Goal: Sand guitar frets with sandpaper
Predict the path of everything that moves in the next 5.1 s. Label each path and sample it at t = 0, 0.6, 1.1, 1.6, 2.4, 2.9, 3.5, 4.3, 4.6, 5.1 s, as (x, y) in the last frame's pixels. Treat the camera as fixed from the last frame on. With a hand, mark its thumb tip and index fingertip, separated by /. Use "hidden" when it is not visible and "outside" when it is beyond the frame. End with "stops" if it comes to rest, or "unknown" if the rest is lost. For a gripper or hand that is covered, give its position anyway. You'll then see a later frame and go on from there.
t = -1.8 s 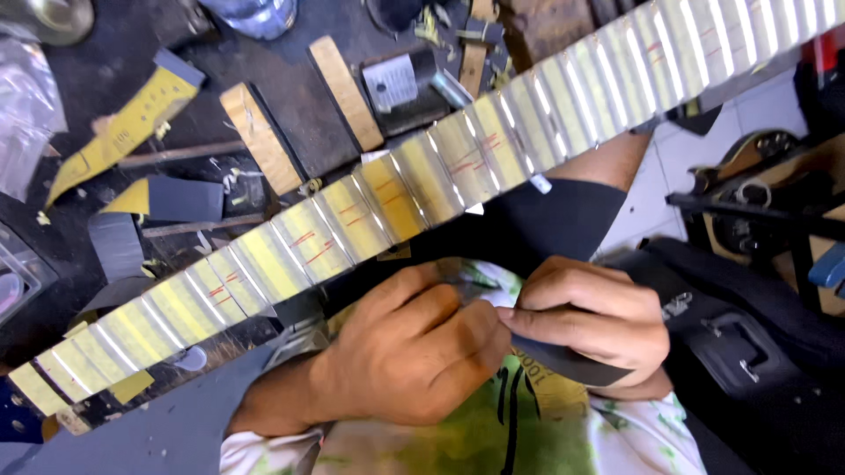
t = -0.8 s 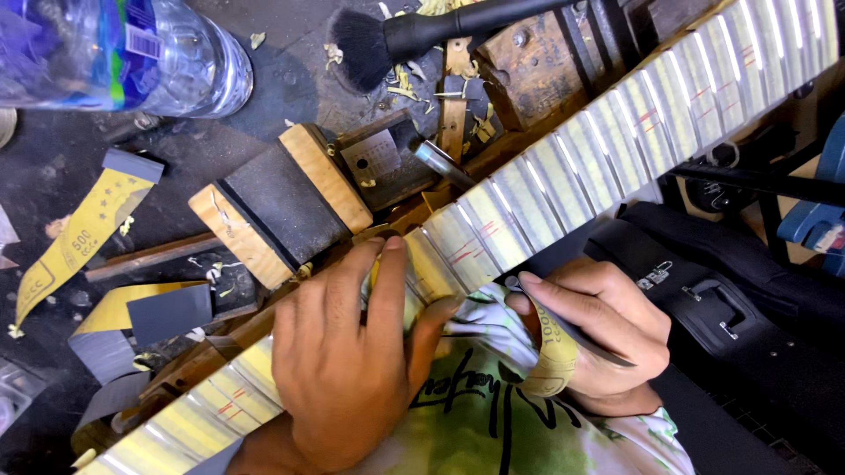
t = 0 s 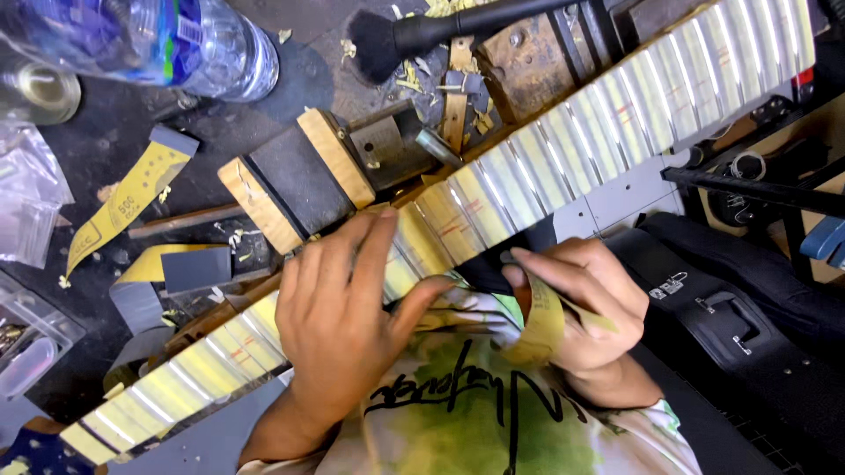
grey and yellow 1000-grit sandpaper strip: (543, 314) (519, 305) (455, 248) (491, 288) (424, 211) (424, 210) (426, 211) (473, 274) (468, 271) (467, 260)
left hand: (451, 278)/(391, 219) (447, 282)/(388, 221) (423, 288)/(387, 224) (438, 279)/(392, 225) (404, 285)/(391, 231) (409, 290)/(391, 233) (411, 287)/(393, 233) (424, 281)/(396, 228) stops
right hand: (499, 274)/(518, 254) (487, 257)/(504, 243) (459, 228)/(462, 190) (487, 282)/(491, 233) (445, 191)/(446, 165) (439, 186)/(447, 165) (450, 205)/(454, 171) (452, 268)/(483, 209) (457, 246)/(473, 207) (439, 268)/(477, 204)

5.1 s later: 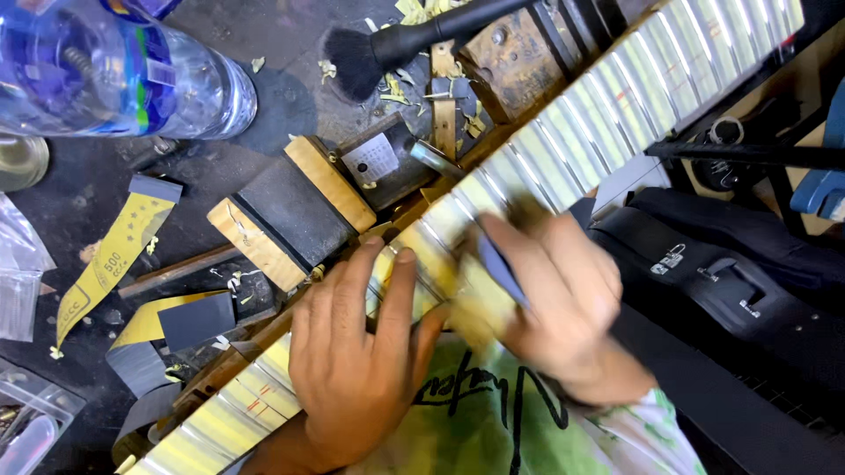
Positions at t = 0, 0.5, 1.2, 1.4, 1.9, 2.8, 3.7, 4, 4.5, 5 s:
grey and yellow 1000-grit sandpaper strip: (488, 281) (477, 270) (537, 329) (578, 333) (545, 325) (512, 311) (520, 324) (439, 246) stops
left hand: (450, 310)/(407, 256) (454, 314)/(411, 264) (462, 304)/(415, 257) (462, 303)/(415, 257) (454, 314)/(410, 257) (449, 304)/(410, 258) (450, 311)/(411, 263) (438, 322)/(412, 264) stops
right hand: (462, 295)/(488, 221) (469, 271)/(477, 211) (514, 312)/(531, 272) (534, 310)/(547, 277) (503, 275)/(515, 252) (497, 299)/(502, 245) (514, 340)/(515, 249) (427, 248)/(453, 193) (432, 237)/(453, 193) (423, 241)/(453, 189)

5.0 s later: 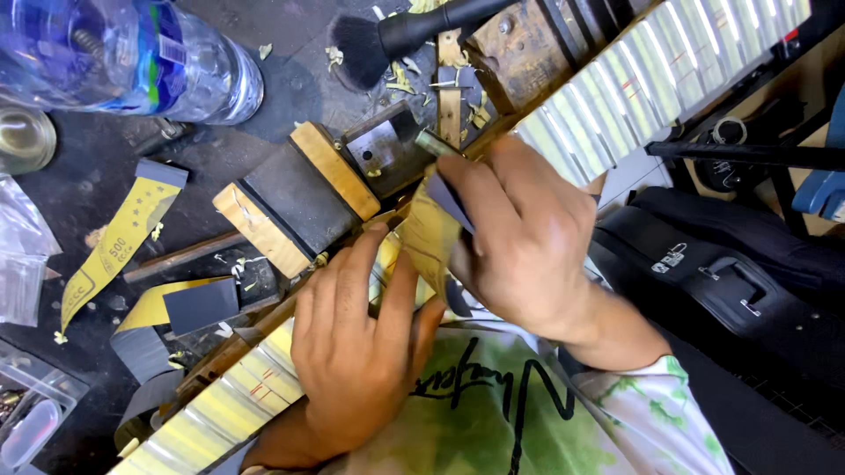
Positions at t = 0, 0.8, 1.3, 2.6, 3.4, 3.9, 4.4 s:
grey and yellow 1000-grit sandpaper strip: (436, 222) (514, 296) (563, 327) (523, 301) (483, 260) (574, 317) (530, 292)
left hand: (445, 302)/(412, 253) (455, 289)/(417, 241) (464, 288)/(423, 242) (451, 292)/(415, 241) (454, 303)/(419, 245) (464, 289)/(423, 244) (461, 289)/(418, 242)
right hand: (424, 220)/(455, 170) (479, 286)/(501, 220) (517, 297)/(540, 265) (489, 286)/(507, 236) (511, 256)/(492, 208) (538, 302)/(544, 260) (509, 265)/(533, 241)

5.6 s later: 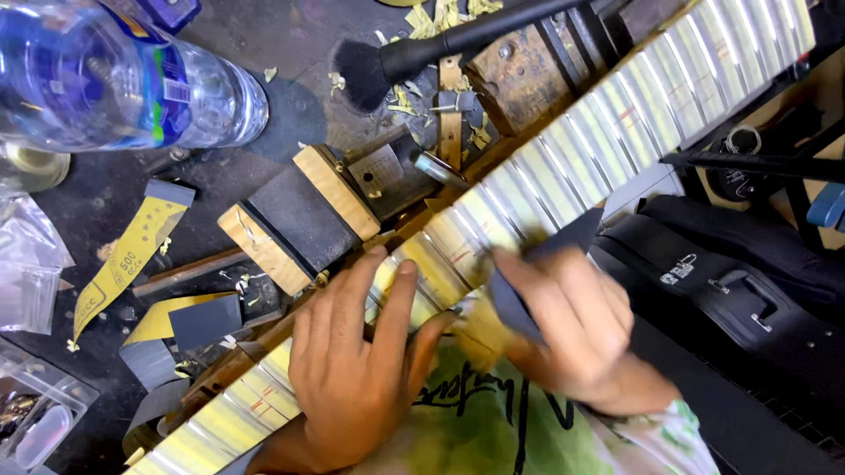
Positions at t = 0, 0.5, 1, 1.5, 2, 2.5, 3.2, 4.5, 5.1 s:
grey and yellow 1000-grit sandpaper strip: (496, 314) (496, 308) (505, 316) (508, 320) (508, 326) (520, 326) (496, 304) (443, 247) (551, 355)
left hand: (445, 319)/(410, 268) (445, 324)/(412, 267) (444, 324)/(415, 268) (449, 323)/(414, 268) (447, 324)/(414, 268) (452, 320)/(415, 268) (452, 321)/(419, 268) (447, 339)/(415, 274) (455, 315)/(415, 274)
right hand: (490, 293)/(494, 250) (471, 303)/(495, 246) (514, 306)/(501, 244) (497, 284)/(501, 249) (489, 319)/(502, 255) (506, 312)/(508, 259) (485, 286)/(499, 235) (475, 239)/(467, 200) (515, 321)/(525, 300)

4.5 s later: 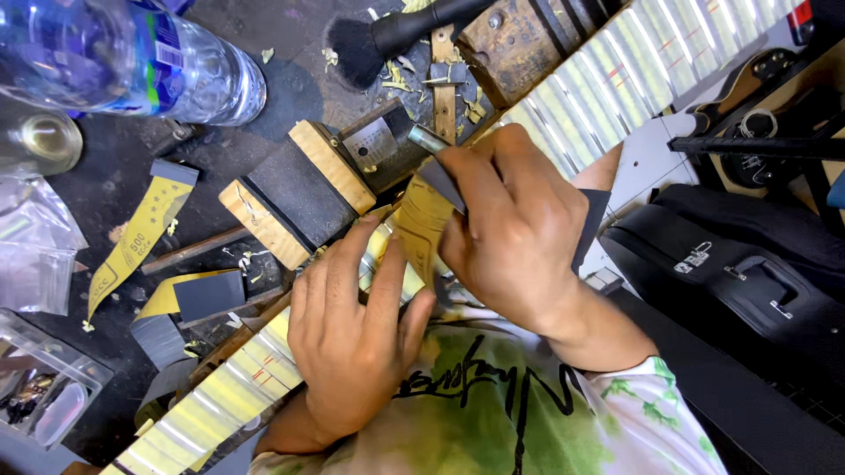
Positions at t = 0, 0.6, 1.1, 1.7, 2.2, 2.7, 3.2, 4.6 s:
grey and yellow 1000-grit sandpaper strip: (430, 208) (545, 321) (594, 381) (620, 395) (596, 365) (549, 345) (535, 326) (496, 383)
left hand: (434, 296)/(404, 237) (444, 277)/(403, 236) (535, 386)/(519, 353) (575, 412)/(565, 393) (553, 395)/(537, 369) (516, 352)/(505, 337) (518, 375)/(503, 344) (470, 389)/(459, 361)
right hand: (461, 200)/(453, 161) (509, 289)/(519, 268) (536, 364)/(537, 343) (561, 404)/(569, 383) (544, 371)/(545, 356) (536, 352)/(522, 326) (536, 332)/(528, 318) (494, 386)/(489, 365)

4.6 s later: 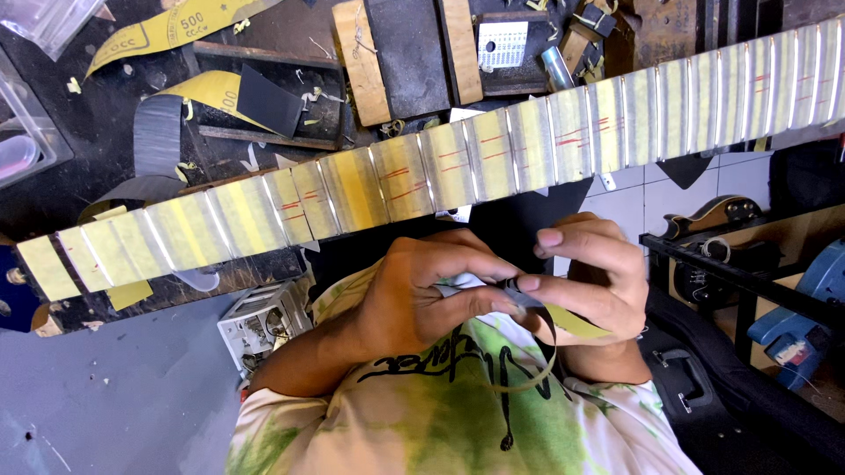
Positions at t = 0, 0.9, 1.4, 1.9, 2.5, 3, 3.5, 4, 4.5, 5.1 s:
grey and yellow 1000-grit sandpaper strip: (535, 310) (538, 323) (539, 316) (541, 317) (554, 323) (557, 294) (567, 273) (592, 280) (580, 282) (590, 354)
left hand: (514, 301)/(514, 272) (531, 326)/(522, 291) (535, 320)/(526, 289) (530, 319)/(528, 291) (535, 323)/(537, 295) (536, 292)/(533, 262) (554, 289)/(560, 266) (558, 299)/(578, 280) (554, 295)/(569, 278) (579, 334)/(587, 320)
right hand: (517, 320)/(527, 295) (521, 315)/(538, 299) (519, 310)/(529, 291) (526, 309)/(534, 296) (523, 316)/(542, 301) (571, 303)/(621, 297) (621, 368)/(562, 298) (563, 367)/(563, 309) (542, 395)/(567, 318) (557, 328)/(565, 311)

